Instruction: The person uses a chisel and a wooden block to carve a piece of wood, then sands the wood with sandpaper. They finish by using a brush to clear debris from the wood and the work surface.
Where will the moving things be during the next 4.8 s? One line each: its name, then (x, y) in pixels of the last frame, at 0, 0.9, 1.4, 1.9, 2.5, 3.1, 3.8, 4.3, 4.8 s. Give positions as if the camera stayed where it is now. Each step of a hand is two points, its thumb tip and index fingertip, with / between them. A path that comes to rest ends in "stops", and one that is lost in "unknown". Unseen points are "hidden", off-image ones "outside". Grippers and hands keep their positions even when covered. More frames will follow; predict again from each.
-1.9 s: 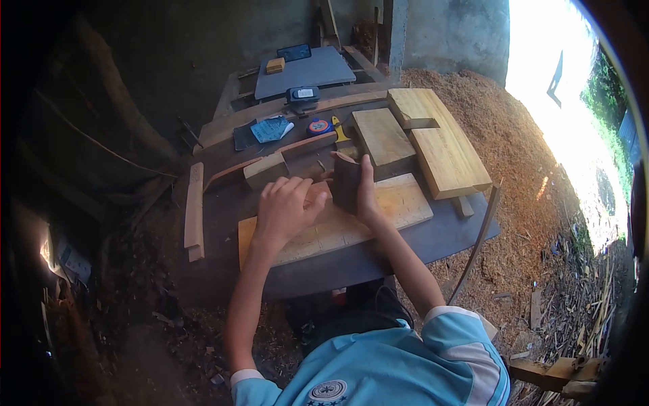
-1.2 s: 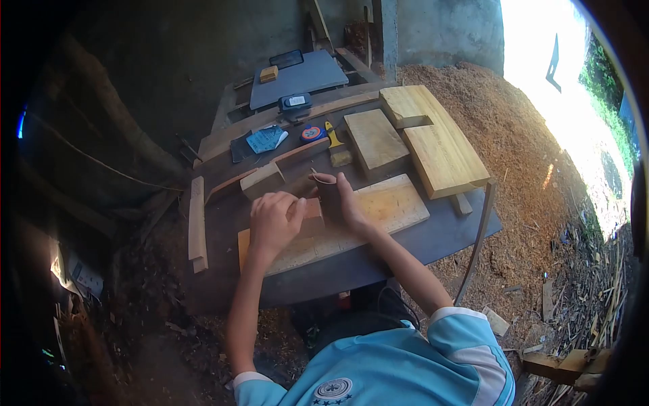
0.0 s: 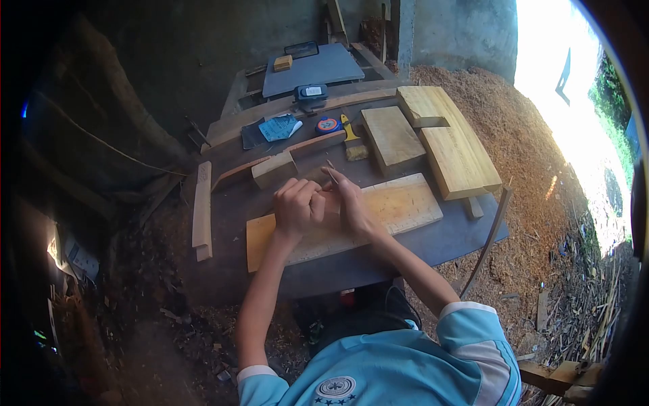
small reddish wooden block: (324, 206) (323, 213) (328, 206) (320, 205) (318, 212) (317, 211) (333, 195) (324, 194) (323, 194)
dark folded sandpaper: (335, 188) (334, 176) (339, 179) (329, 178) (327, 200) (324, 184) (346, 161) (329, 158) (328, 166)
left hand: (316, 198)/(316, 197) (311, 201)/(311, 198) (313, 205)/(315, 202) (336, 210)/(311, 190) (339, 212)/(314, 202) (338, 206)/(312, 194) (335, 200)/(312, 180) (335, 204)/(324, 166) (320, 187)/(315, 164)
right hand: (333, 190)/(327, 168) (339, 160)/(319, 156) (341, 200)/(329, 162) (328, 193)/(319, 162) (324, 226)/(307, 183) (325, 207)/(307, 172) (352, 147)/(332, 150) (341, 151)/(322, 145) (335, 160)/(325, 153)

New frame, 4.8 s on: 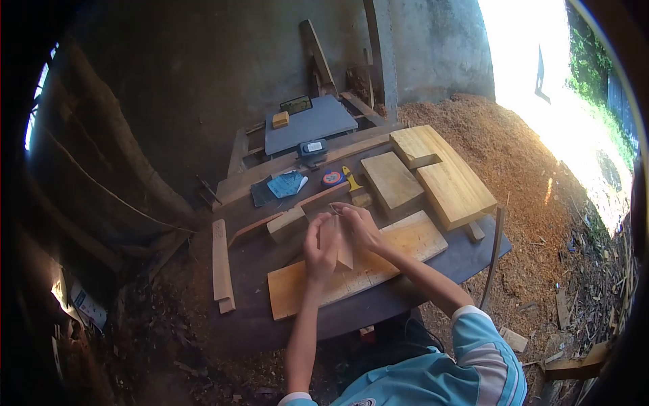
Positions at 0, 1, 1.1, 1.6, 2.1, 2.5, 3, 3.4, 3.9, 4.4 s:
small reddish wooden block: (339, 242) hidden hidden (336, 256) (343, 248) (349, 242) (352, 238) (348, 232) (348, 252) (352, 250)
dark folded sandpaper: (340, 216) (329, 245) (337, 244) (336, 240) (336, 250) (344, 209) (351, 203) (352, 271) (359, 234) (350, 230)
left hand: (335, 236)/(328, 216) (355, 264)/(345, 241) (359, 257)/(352, 234) (360, 262)/(346, 229) (364, 260)/(343, 224) (367, 265)/(352, 230) (371, 262)/(349, 223) (368, 265)/(353, 229) (332, 264)/(346, 239) (334, 231)/(338, 223)
right hand: (346, 210)/(335, 205) (328, 264)/(318, 228) (336, 263)/(325, 228) (332, 256)/(319, 215) (334, 275)/(314, 232) (342, 224)/(334, 190) (353, 235)/(340, 201) (352, 292)/(328, 258) (357, 222)/(338, 222) (356, 226)/(343, 220)

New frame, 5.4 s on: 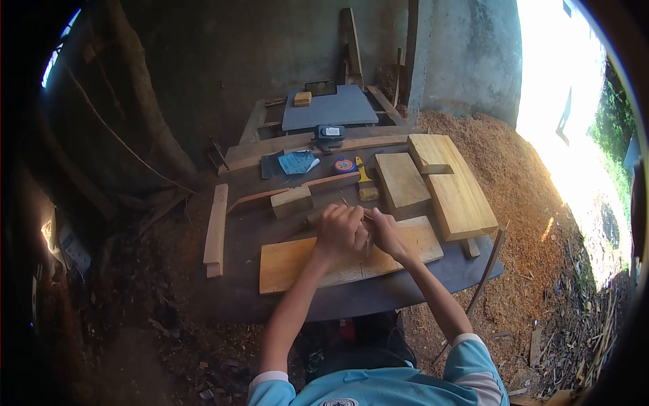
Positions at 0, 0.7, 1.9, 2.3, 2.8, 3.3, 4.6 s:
dark folded sandpaper: (370, 227) (369, 220) (387, 216) (376, 226) (375, 224) (381, 218) (375, 223)
right hand: (374, 212)/(356, 211) (385, 209)/(359, 206) (383, 202)/(365, 204) (378, 207)/(359, 211) (381, 204)/(359, 202) (385, 200)/(363, 199) (382, 207)/(359, 203)

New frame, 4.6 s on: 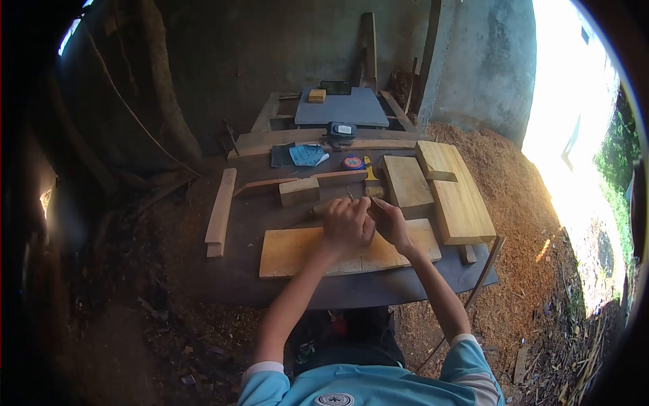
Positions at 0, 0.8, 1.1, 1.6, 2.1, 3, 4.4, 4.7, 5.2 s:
small reddish wooden block: (363, 231) (367, 229) (365, 227) (367, 227) (365, 231) (366, 230) (349, 229) (338, 226) (345, 229)
dark folded sandpaper: (379, 218) (387, 217) (382, 217) (387, 214) (382, 215) (380, 209) (376, 208) (354, 231) (358, 221)
left hand: (366, 214)/(365, 207) (368, 210)/(367, 205) (368, 211)/(365, 205) (366, 210)/(366, 204) (365, 215)/(364, 210) (366, 213)/(365, 210) (359, 258)/(321, 213) (352, 251)/(326, 218) (357, 249)/(332, 218)
right hand: (388, 203)/(366, 198) (390, 202)/(366, 195) (386, 197)/(364, 197) (396, 194)/(375, 196) (391, 200)/(368, 197) (390, 197)/(367, 194) (370, 215)/(377, 187) (340, 245)/(350, 207) (346, 222)/(350, 196)

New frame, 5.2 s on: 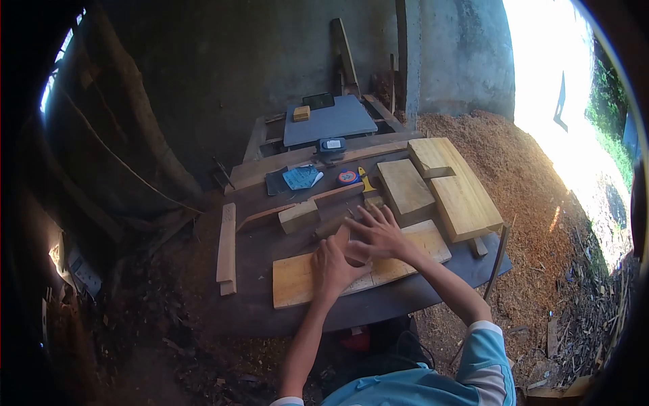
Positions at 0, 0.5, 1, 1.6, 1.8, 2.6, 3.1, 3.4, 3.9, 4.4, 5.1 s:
small reddish wooden block: (350, 248) (350, 247) (361, 248) (361, 251) (361, 250) (355, 249) (359, 250) (360, 245) (365, 239) (367, 239) (360, 248)
dark folded sandpaper: (361, 238) (362, 232) (358, 218) (364, 219) (363, 221) (374, 250) (370, 231) (382, 254) (386, 223) (381, 222) (362, 222)
left hand: (365, 265)/(334, 239) (354, 272)/(337, 229) (358, 276)/(350, 228) (357, 273)/(349, 227) (357, 273)/(347, 228) (359, 270)/(345, 226) (363, 270)/(349, 228) (366, 267)/(347, 225) (349, 220)/(356, 219) (351, 217)/(355, 226) (349, 211)/(358, 221)
right hand: (349, 241)/(349, 213) (354, 242)/(353, 215) (351, 226)/(348, 202) (361, 230)/(357, 207) (364, 232)/(360, 208) (364, 253)/(360, 227) (367, 241)/(360, 219) (378, 262)/(373, 233) (389, 234)/(384, 207) (388, 229)/(377, 208) (354, 228)/(350, 209)

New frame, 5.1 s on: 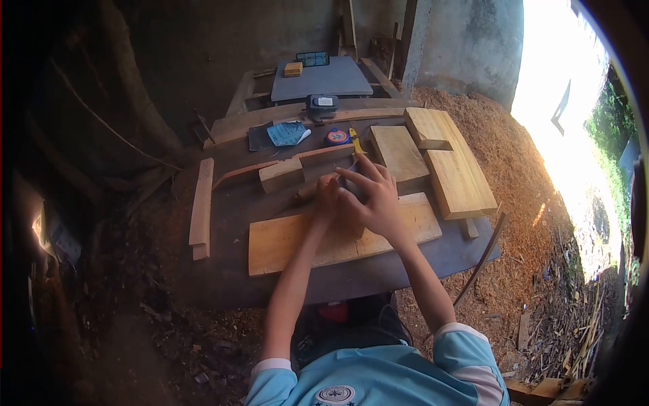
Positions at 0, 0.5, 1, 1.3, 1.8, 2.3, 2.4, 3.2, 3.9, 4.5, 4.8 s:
small reddish wooden block: (348, 215) (342, 203) (344, 196) (349, 215) (342, 204) (338, 226) (342, 208) (340, 207) (341, 212) (348, 201) (348, 197)
dark folded sandpaper: (354, 187) (360, 187) (365, 204) (364, 170) (360, 199) (367, 186) (344, 187) (342, 184) (344, 182) (345, 181) (351, 172)
left hand: (339, 173)/(348, 185) (337, 175)/(346, 186) (340, 177)/(347, 184) (334, 179)/(340, 188) (359, 236)/(340, 185) (355, 230)/(358, 197) (356, 230)/(349, 189) (358, 214)/(347, 199) (358, 207)/(340, 182) (360, 206)/(348, 186) (360, 206)/(347, 188)
right hand: (344, 193)/(341, 170) (344, 206)/(339, 183) (349, 221)/(350, 198) (351, 185)/(348, 164) (361, 185)/(355, 170) (338, 215)/(322, 195) (337, 210)/(320, 182) (333, 201)/(326, 174) (333, 211)/(320, 191) (339, 206)/(331, 181) (347, 207)/(328, 186)

